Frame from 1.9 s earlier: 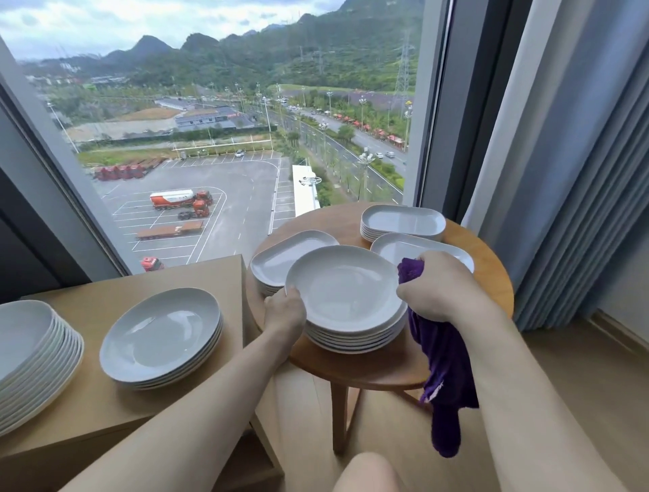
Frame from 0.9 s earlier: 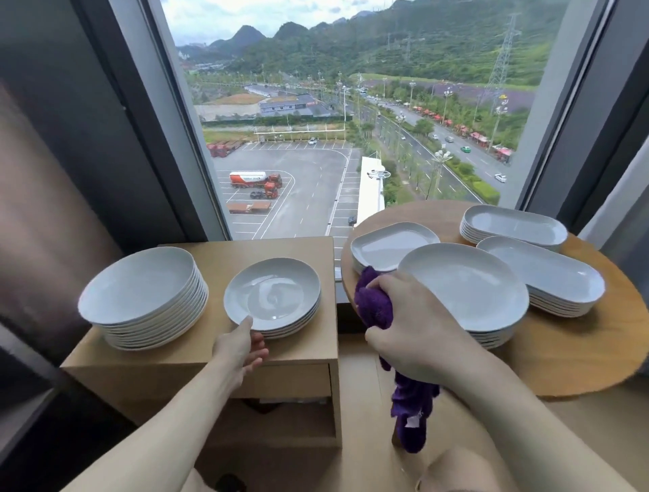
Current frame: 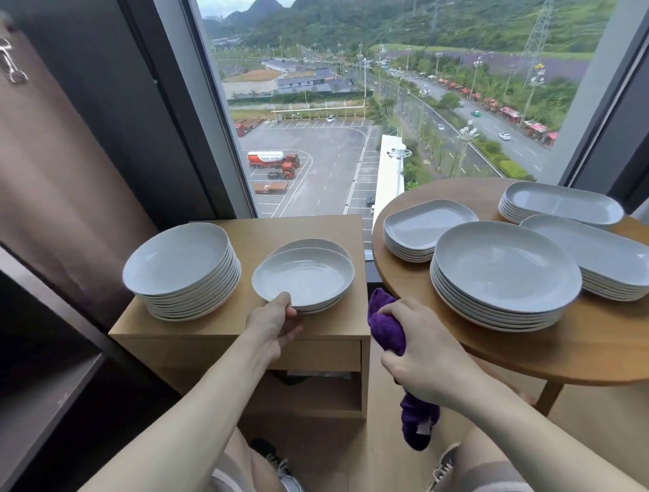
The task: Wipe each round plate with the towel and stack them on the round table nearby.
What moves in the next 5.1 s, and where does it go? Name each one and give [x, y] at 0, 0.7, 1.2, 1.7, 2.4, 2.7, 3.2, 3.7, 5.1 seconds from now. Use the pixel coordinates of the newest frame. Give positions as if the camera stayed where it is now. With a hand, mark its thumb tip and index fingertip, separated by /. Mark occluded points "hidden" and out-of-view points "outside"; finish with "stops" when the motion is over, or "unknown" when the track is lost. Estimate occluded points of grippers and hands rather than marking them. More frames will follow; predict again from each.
purple towel: [398, 350] [384, 350] [368, 346] [332, 402] [369, 339] [352, 344] [328, 412] [365, 336] [334, 398]
round white plate: [302, 276] [286, 327] [349, 374] [355, 351] [335, 353] [370, 392] [331, 348] [370, 397] [339, 356]
left hand: [292, 302]/[293, 302] [260, 360]/[276, 316] [328, 423]/[357, 346] [276, 313]/[340, 342] [275, 307]/[326, 310] [306, 328]/[349, 333] [264, 299]/[312, 306] [304, 330]/[349, 334] [282, 310]/[323, 316]
right hand: [382, 349]/[373, 321] [374, 341]/[362, 302] [357, 367]/[350, 314] [318, 421]/[284, 366] [371, 359]/[360, 333] [352, 371]/[335, 331] [337, 424]/[315, 407] [376, 360]/[363, 332] [335, 406]/[323, 388]

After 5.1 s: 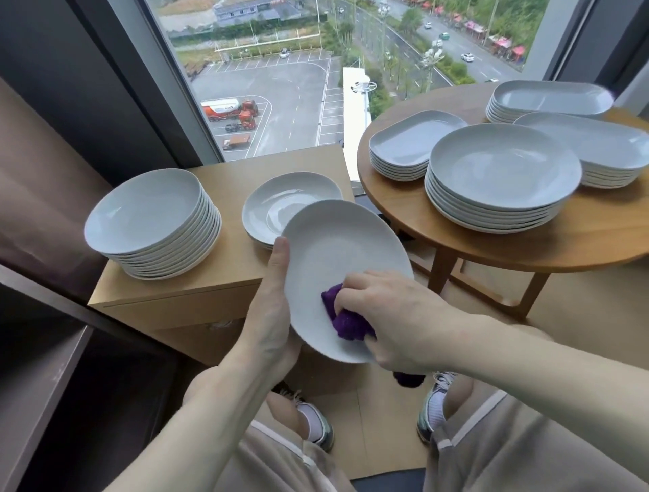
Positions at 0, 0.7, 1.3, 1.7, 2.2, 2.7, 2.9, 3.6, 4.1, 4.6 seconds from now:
purple towel: [350, 320] [513, 213] [625, 194] [571, 211] [536, 233] [427, 285] [438, 299] [395, 260] [344, 272] [332, 326]
round white plate: [348, 280] [411, 180] [470, 160] [466, 171] [510, 164] stops
round white plate: [286, 203] [286, 203] [286, 203] [286, 203] [286, 203] [291, 209] [287, 220] [333, 283] [369, 285] [328, 270]
left hand: [282, 238]/[326, 241] [359, 180]/[386, 169] [421, 150]/[430, 152] [447, 163]/[424, 157] [293, 238]/[305, 254] [273, 240]/[280, 248] [268, 245]/[269, 247] [302, 315]/[331, 266] [309, 240]/[353, 244] [262, 231]/[318, 249]
right hand: [353, 327]/[336, 312] [503, 139]/[489, 129] [598, 102]/[576, 92] [545, 133]/[523, 122] [489, 164]/[472, 146] [408, 239]/[397, 222] [403, 249]/[392, 234] [391, 237]/[368, 184] [345, 303]/[319, 229] [318, 344]/[287, 309]

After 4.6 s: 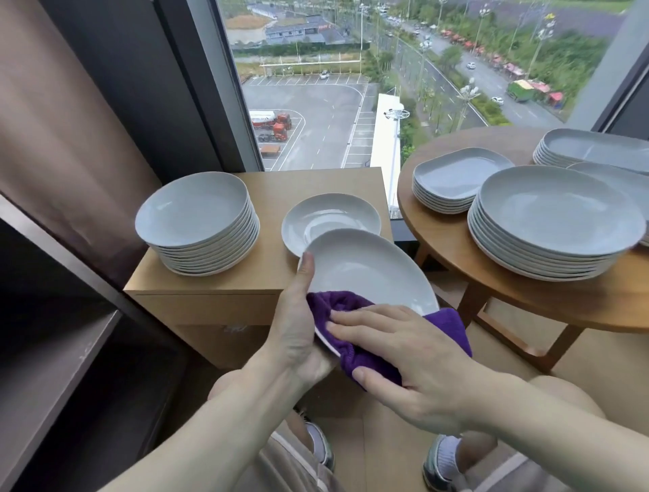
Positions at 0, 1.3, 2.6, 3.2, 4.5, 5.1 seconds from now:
purple towel: [370, 350] [364, 356] [438, 372] [514, 305] outside [536, 301]
round white plate: [367, 292] [380, 297] [387, 306] [407, 318] [543, 204] [556, 205]
left hand: [312, 245]/[360, 270] [312, 246]/[365, 256] [343, 250]/[381, 253] [360, 294]/[388, 282] [503, 207]/[502, 198] [418, 247]/[425, 253]
right hand: [355, 366]/[326, 326] [361, 353]/[375, 360] [401, 285]/[420, 299] [489, 199]/[502, 231] [645, 155]/outside [510, 193]/[532, 230]

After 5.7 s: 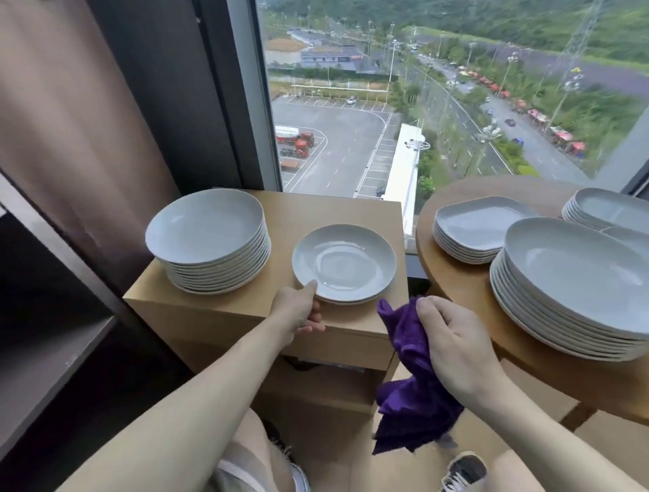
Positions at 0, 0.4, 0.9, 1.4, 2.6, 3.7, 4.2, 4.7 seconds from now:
purple towel: [416, 380] [458, 389] [475, 379] [456, 373] [364, 378] [362, 343] [367, 360] [374, 380]
round white plate: [344, 262] [342, 263] [334, 274] [339, 325] [366, 330] [358, 331] [341, 328] [361, 330]
left hand: [313, 282]/[316, 307] [315, 283]/[319, 297] [311, 291]/[314, 282] [309, 360]/[333, 330] [329, 361]/[339, 337] [352, 377]/[347, 333] [331, 337]/[355, 343] [336, 337]/[359, 332]
right hand: [419, 295]/[430, 337] [442, 287]/[451, 328] [465, 269]/[471, 310] [483, 240]/[466, 283] [374, 362]/[393, 361] [382, 369]/[382, 319] [397, 409]/[348, 391] [358, 378]/[373, 314]

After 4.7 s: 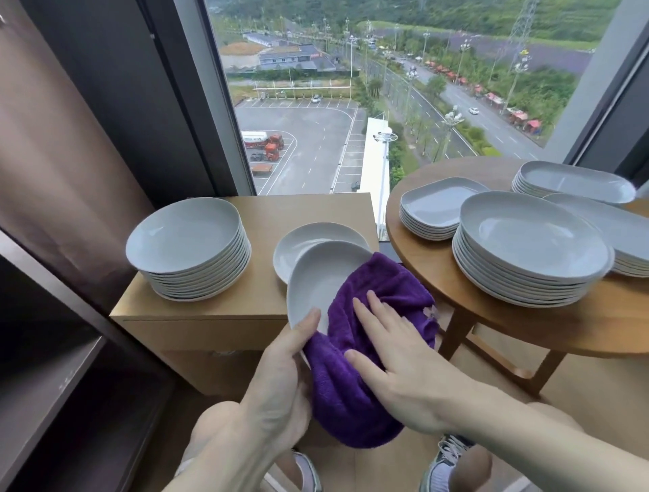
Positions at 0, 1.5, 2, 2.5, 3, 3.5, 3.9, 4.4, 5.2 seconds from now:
purple towel: [360, 350] [369, 319] [374, 330] [393, 376] [366, 371] [402, 425] [397, 387] [383, 373] [635, 304]
round white plate: [345, 309] [347, 340] [360, 353] [372, 366] [324, 332] [388, 359] [377, 356] [399, 261] [547, 208]
left hand: [321, 316]/[342, 310] [295, 300]/[332, 303] unknown
right hand: [346, 350]/[353, 293] [391, 335]/[352, 296] [345, 376]/[299, 334] [352, 355]/[329, 305] [359, 361]/[351, 358] [363, 341]/[365, 330] [387, 314]/[390, 310] [362, 324]/[360, 322] [611, 228]/[627, 226]

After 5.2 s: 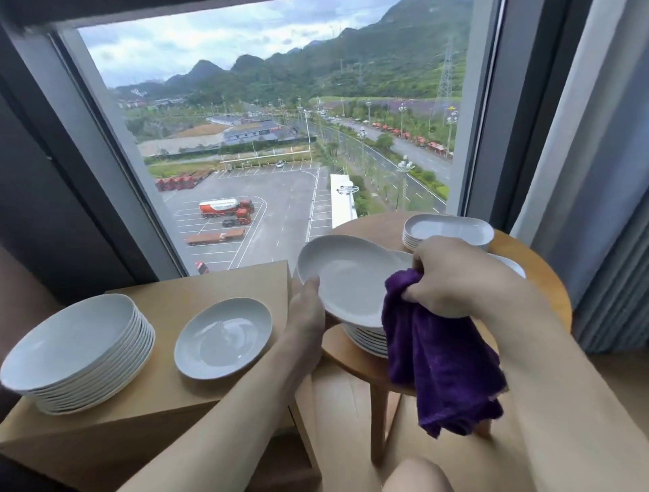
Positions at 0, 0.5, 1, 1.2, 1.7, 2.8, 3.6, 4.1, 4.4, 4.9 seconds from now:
purple towel: [436, 355] [438, 353] [408, 343] [366, 344] [288, 387] [232, 420] [240, 406] [252, 408] [219, 409] [264, 401]
round white plate: [353, 280] [375, 280] [373, 288] stops
round white plate: [223, 338] [223, 338] [223, 338] [224, 337] [230, 336] [230, 436] [199, 412] [247, 449] [209, 416] [240, 443]
left hand: [316, 275]/[331, 282] [329, 273]/[336, 281] [305, 300]/[313, 318] [216, 362]/[224, 368] [203, 373]/[203, 363] [198, 428]/[222, 391] [113, 384]/[171, 376] [153, 394]/[220, 398] [124, 384]/[183, 380] [156, 397]/[213, 396]
right hand: [409, 289]/[419, 285] [402, 298]/[418, 295] [384, 277]/[394, 289] [345, 286]/[350, 294] [302, 354]/[279, 344] [212, 432]/[202, 379] [235, 440]/[224, 406] [197, 475]/[172, 419] outside/[148, 471] [268, 394]/[253, 374]

